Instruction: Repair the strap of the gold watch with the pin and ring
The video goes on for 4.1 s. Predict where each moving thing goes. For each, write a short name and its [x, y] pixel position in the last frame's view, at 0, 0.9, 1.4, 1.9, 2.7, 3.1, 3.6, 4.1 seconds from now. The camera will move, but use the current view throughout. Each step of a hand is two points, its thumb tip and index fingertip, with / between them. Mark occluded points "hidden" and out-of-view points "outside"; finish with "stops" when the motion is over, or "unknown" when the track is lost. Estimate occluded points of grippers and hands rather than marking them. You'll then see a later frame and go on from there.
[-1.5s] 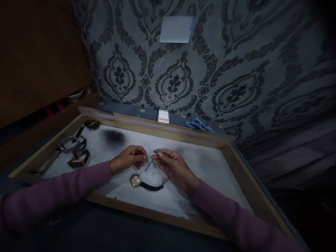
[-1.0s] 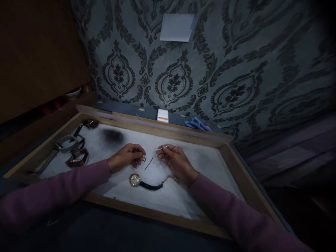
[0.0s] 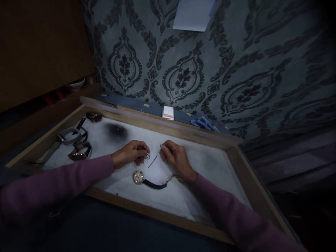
thin silver pin tool: [161, 146] [161, 147] [160, 148] [160, 148] [163, 147] [161, 148] [166, 146] [172, 144]
right hand: [160, 146]/[162, 154] [160, 146]/[162, 155] [160, 147]/[163, 156] [160, 148]/[162, 156] [162, 145]/[164, 153] [160, 147]/[163, 155] [164, 144]/[167, 153] [168, 142]/[171, 150]

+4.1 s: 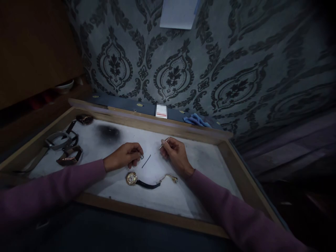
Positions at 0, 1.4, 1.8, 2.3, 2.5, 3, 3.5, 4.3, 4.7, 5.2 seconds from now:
thin silver pin tool: [164, 143] [162, 152] [162, 152] [163, 153] [162, 153] [162, 153] stops
left hand: [142, 156]/[142, 156] [141, 156]/[154, 156] [140, 155]/[155, 156] [142, 155]/[154, 157] [142, 155]/[154, 157] [141, 155]/[155, 157] [143, 154]/[154, 158] [142, 154]/[150, 156] [140, 153]/[152, 154] [139, 152]/[152, 154]
right hand: [160, 140]/[163, 149] [163, 152]/[160, 155] [162, 152]/[160, 155] [162, 153]/[161, 156] stops

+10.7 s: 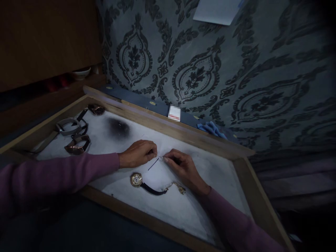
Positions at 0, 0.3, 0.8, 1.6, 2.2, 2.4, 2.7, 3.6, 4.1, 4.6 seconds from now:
thin silver pin tool: [164, 157] [163, 158] [162, 158] [162, 158] [163, 155] [168, 152] stops
left hand: [153, 154]/[154, 157] [152, 155]/[154, 157] [153, 155]/[153, 158] [152, 154]/[156, 159] [155, 156]/[155, 159] [157, 153]/[156, 156] [162, 154]/[159, 157] [163, 158]/[160, 159] [161, 158]/[159, 160] [158, 156]/[158, 158]
right hand: [164, 158]/[163, 162] [164, 158]/[163, 162] [163, 159]/[162, 163] [164, 158]/[162, 163] [163, 157]/[161, 159] [165, 154]/[165, 151] [168, 149]/[167, 149] [170, 148]/[169, 151] stops

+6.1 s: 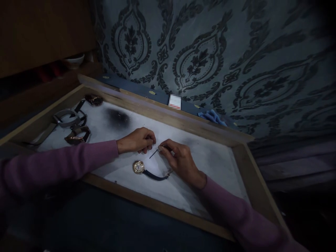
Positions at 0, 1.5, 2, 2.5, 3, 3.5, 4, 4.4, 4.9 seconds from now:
thin silver pin tool: [160, 148] [164, 144] [165, 145] [166, 144] [164, 146] [168, 146] [166, 147] [165, 150] [163, 150]
left hand: [151, 143]/[155, 144] [165, 147]/[164, 146] [164, 145]/[162, 147] [166, 145]/[162, 147] [166, 143]/[162, 146] [165, 147]/[164, 150] [163, 151]/[160, 154] [157, 153]/[158, 153] [151, 151]/[154, 152]
right hand: [159, 147]/[158, 151] [161, 146]/[165, 153] [159, 146]/[161, 152] [168, 147]/[163, 147] [167, 149]/[161, 150] [163, 150]/[165, 144] [164, 148]/[162, 143] [164, 149]/[162, 150] [164, 151]/[163, 153]

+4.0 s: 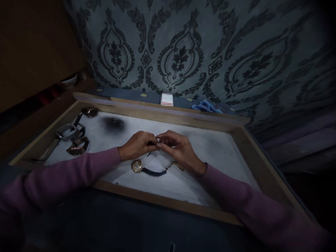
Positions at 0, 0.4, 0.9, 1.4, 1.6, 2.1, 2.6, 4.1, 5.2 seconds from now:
thin silver pin tool: [159, 143] [159, 146] [158, 147] [157, 150] [157, 150] [159, 148] [159, 148] [162, 143] [164, 138]
left hand: [159, 148]/[157, 151] [154, 151]/[155, 151] [148, 150]/[151, 151] [148, 147]/[151, 150] [146, 145]/[150, 149] [146, 149]/[149, 151] [149, 149]/[149, 150] [150, 147]/[150, 148] [156, 147]/[154, 147]
right hand: [157, 144]/[155, 140] [157, 145]/[157, 147] [159, 148]/[159, 150] [159, 150]/[157, 153] [159, 150]/[157, 153] [158, 149]/[158, 151] [159, 149]/[159, 153] [159, 146]/[159, 145] [160, 139]/[158, 141]

